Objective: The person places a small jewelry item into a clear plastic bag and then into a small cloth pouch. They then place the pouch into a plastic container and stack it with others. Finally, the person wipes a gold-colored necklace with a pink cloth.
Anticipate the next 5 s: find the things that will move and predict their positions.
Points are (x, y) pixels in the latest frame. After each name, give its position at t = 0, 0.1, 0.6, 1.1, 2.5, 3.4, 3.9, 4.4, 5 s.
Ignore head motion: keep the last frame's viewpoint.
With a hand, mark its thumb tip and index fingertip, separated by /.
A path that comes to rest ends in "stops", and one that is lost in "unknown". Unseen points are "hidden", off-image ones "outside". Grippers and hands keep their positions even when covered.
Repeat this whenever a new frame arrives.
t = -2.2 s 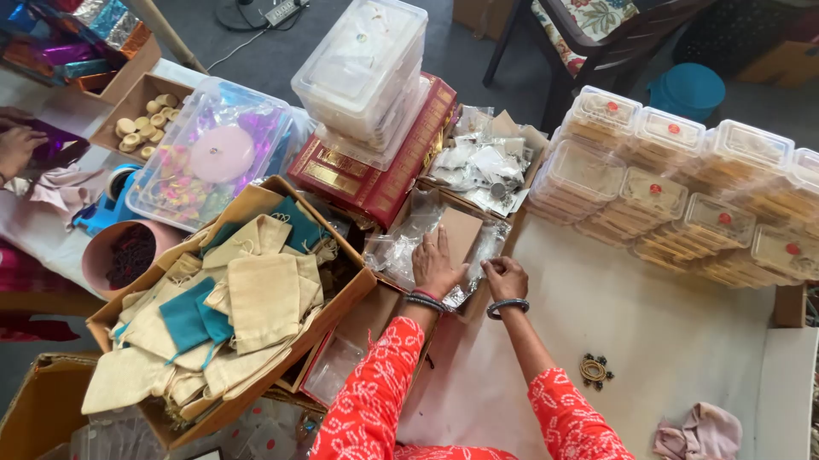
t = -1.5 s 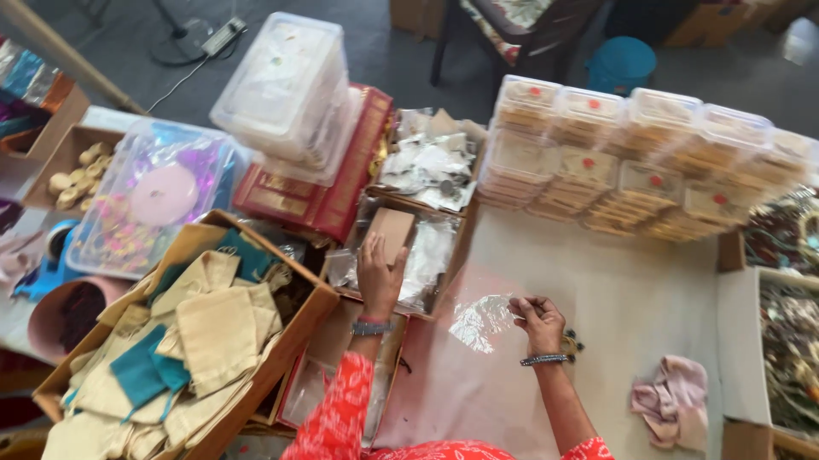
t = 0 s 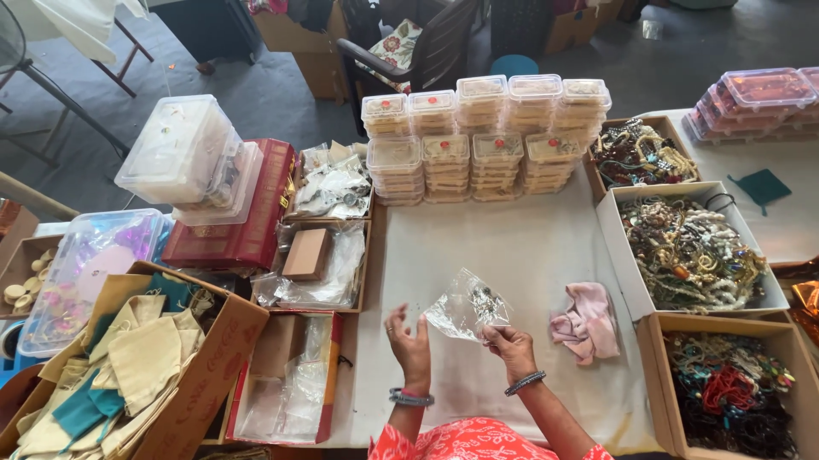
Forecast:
small clear plastic bag: (463, 308) (464, 312) (468, 328) (464, 314) (460, 335) (427, 333) (419, 337) (396, 339) (396, 354)
left hand: (425, 316)/(408, 307) (442, 322)/(433, 313) (455, 325)/(454, 325) (459, 312)/(453, 316) (429, 300)/(447, 305) (467, 372)/(447, 303) (453, 353)/(430, 302) (449, 348)/(422, 310) (434, 341)/(418, 335)
right hand: (487, 327)/(484, 330) (486, 330)/(483, 332) (478, 336)/(473, 343) (482, 329)/(473, 319) (496, 320)/(449, 311) (456, 342)/(445, 340) (493, 301)/(496, 295) (485, 303)/(491, 297) (496, 316)/(500, 306)

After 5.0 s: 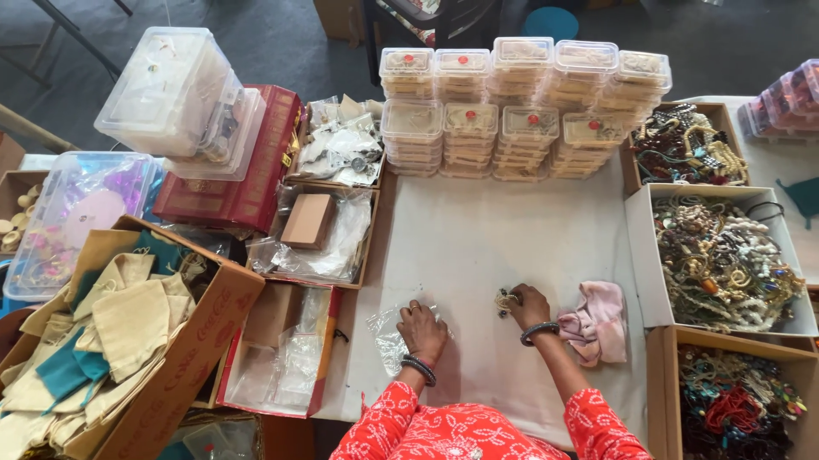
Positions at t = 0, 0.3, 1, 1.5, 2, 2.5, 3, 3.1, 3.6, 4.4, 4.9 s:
small clear plastic bag: (401, 330) (402, 325) (404, 326) (414, 323) (458, 307) (465, 314) (461, 308) (461, 308) (470, 301) (462, 305) (455, 306)
gold pendant with dark beads: (504, 302) (508, 305) (512, 314) (521, 315) (508, 311) (505, 322) (499, 315) (500, 316) (488, 315) (478, 308) (471, 306)
left hand: (441, 321)/(425, 313) (434, 317)/(427, 316) (446, 317)/(429, 313) (442, 315)/(440, 315) (488, 313)/(487, 312) (489, 314)/(488, 311) (494, 320)/(494, 314) (493, 319)/(491, 315) (480, 354)/(479, 341) (481, 368)/(484, 352) (473, 369)/(482, 352)
right hand: (507, 301)/(513, 292) (511, 301)/(512, 291) (512, 312)/(515, 305) (519, 312)/(522, 305) (505, 309)/(499, 301) (504, 323)/(504, 314) (495, 321)/(491, 309) (492, 321)/(489, 306) (509, 317)/(507, 304) (493, 328)/(489, 315) (483, 337)/(478, 316)

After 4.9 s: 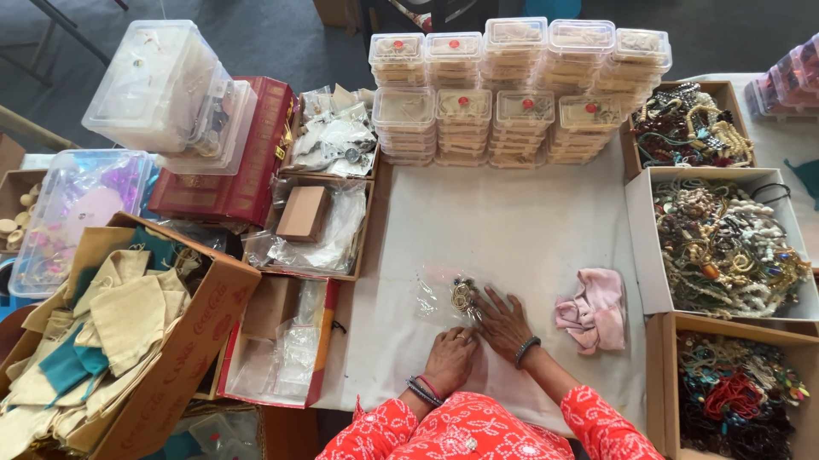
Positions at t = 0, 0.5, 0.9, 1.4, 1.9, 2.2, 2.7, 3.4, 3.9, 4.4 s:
small clear plastic bag: (449, 296) (448, 295) (449, 290) (442, 286) (446, 286) (462, 284) (484, 304) (475, 302) (492, 291) (490, 289)
gold pendant with dark beads: (463, 295) (456, 290) (454, 288) (449, 283) (447, 284) (459, 290) (478, 300) (475, 315) (487, 317) (489, 310)
left hand: (468, 358)/(477, 341) (471, 357)/(478, 335) (493, 340)/(485, 308) (491, 348)/(477, 309) (445, 299)/(440, 280) (466, 276)/(478, 255) (475, 282)/(474, 280) (450, 280)/(454, 268) (471, 282)/(481, 289) (464, 283)/(462, 281)
right hand: (478, 326)/(472, 305) (475, 322)/(460, 304) (466, 320)/(457, 298) (468, 316)/(452, 292) (484, 310)/(493, 308) (484, 322)/(485, 320) (493, 315)/(514, 299) (508, 291)/(505, 294) (520, 290)/(521, 280) (528, 289)/(530, 278)

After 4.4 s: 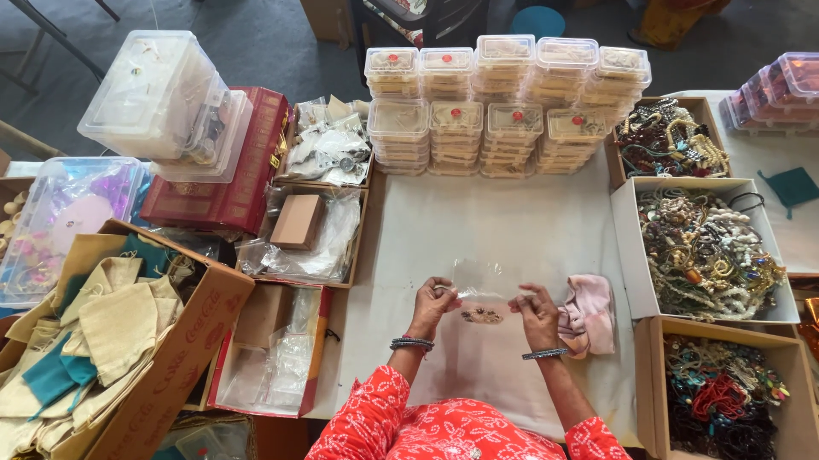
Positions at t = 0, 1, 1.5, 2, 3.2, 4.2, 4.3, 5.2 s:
small clear plastic bag: (484, 294) (484, 306) (485, 296) (494, 288) (484, 274) stops
gold pendant with dark beads: (482, 314) (483, 311) (484, 301) (494, 291) (486, 275) stops
beige cloth drawstring pouch: (120, 328) (120, 328) (120, 328) (120, 328) (120, 328) (247, 263) (325, 264) (455, 311)
left hand: (456, 289)/(454, 287) (467, 291)/(469, 293) (464, 280)/(465, 282) (457, 286)/(455, 276) (117, 337)/(107, 324) (216, 264)/(217, 263) (291, 259)/(296, 267) (446, 307)/(438, 314)

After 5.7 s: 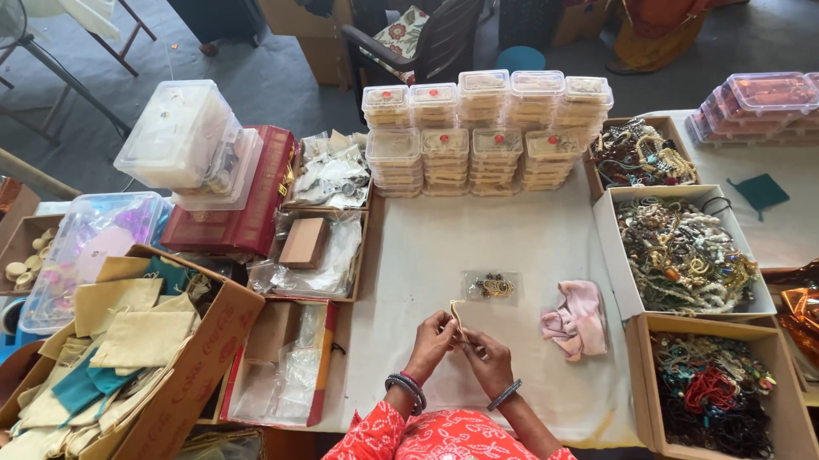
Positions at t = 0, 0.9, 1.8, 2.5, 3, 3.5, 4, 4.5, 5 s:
small clear plastic bag: (490, 286) (490, 286) (490, 286) (494, 284) (491, 287) (495, 288) (490, 313) (483, 335) (502, 332)
gold pendant with dark beads: (493, 286) (493, 286) (493, 286) (493, 285) (490, 289) (495, 289) (489, 316) (480, 338) (502, 333)
beige cloth drawstring pouch: (457, 321) (456, 308) (448, 318) (436, 295) (416, 298) (416, 298) (416, 298) (416, 298) (415, 305)
left hand: (456, 319)/(456, 328) (457, 313)/(451, 316) (462, 344)/(437, 285) (437, 315)/(428, 267) (463, 285)/(459, 255) (471, 279)/(467, 274) (470, 303)/(472, 293) (467, 340)/(469, 328) (461, 296)/(456, 304)
right hand: (463, 343)/(464, 328) (469, 319)/(463, 309) (461, 328)/(451, 304) (513, 284)/(517, 262) (508, 292)/(518, 274) (509, 289)/(517, 287) (508, 314)/(505, 302) (496, 343)/(493, 321) (517, 343)/(520, 328)

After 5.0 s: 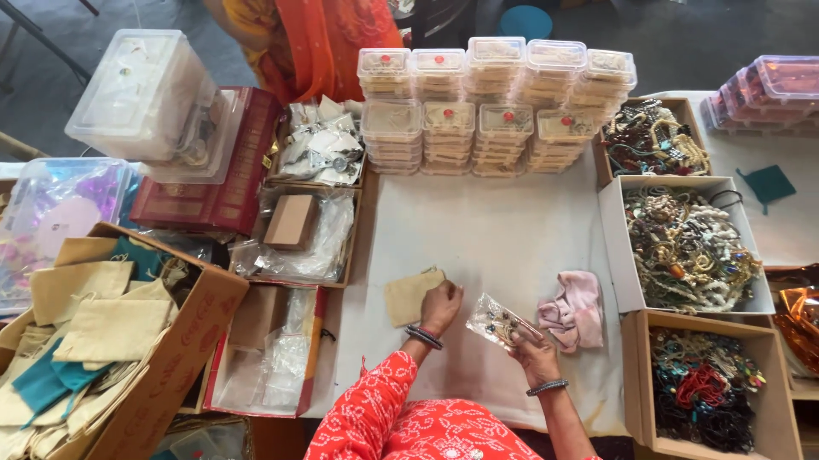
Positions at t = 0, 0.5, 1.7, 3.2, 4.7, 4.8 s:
small clear plastic bag: (500, 323) (500, 313) (464, 319) (470, 318) hidden hidden
gold pendant with dark beads: (500, 325) (499, 314) (464, 322) hidden hidden hidden
beige cloth drawstring pouch: (413, 296) (415, 294) (427, 300) (433, 316) (453, 310) (462, 312)
left hand: (461, 286)/(454, 294) (455, 289)/(435, 284) (435, 298)/(434, 301) (458, 310)/(454, 311) (465, 315)/(458, 300) (468, 317)/(459, 285)
right hand: (516, 336)/(519, 320) (514, 325)/(519, 309) (484, 330)/(473, 319) (476, 316)/(477, 314) (481, 312)/(478, 305) (480, 312)/(477, 305)

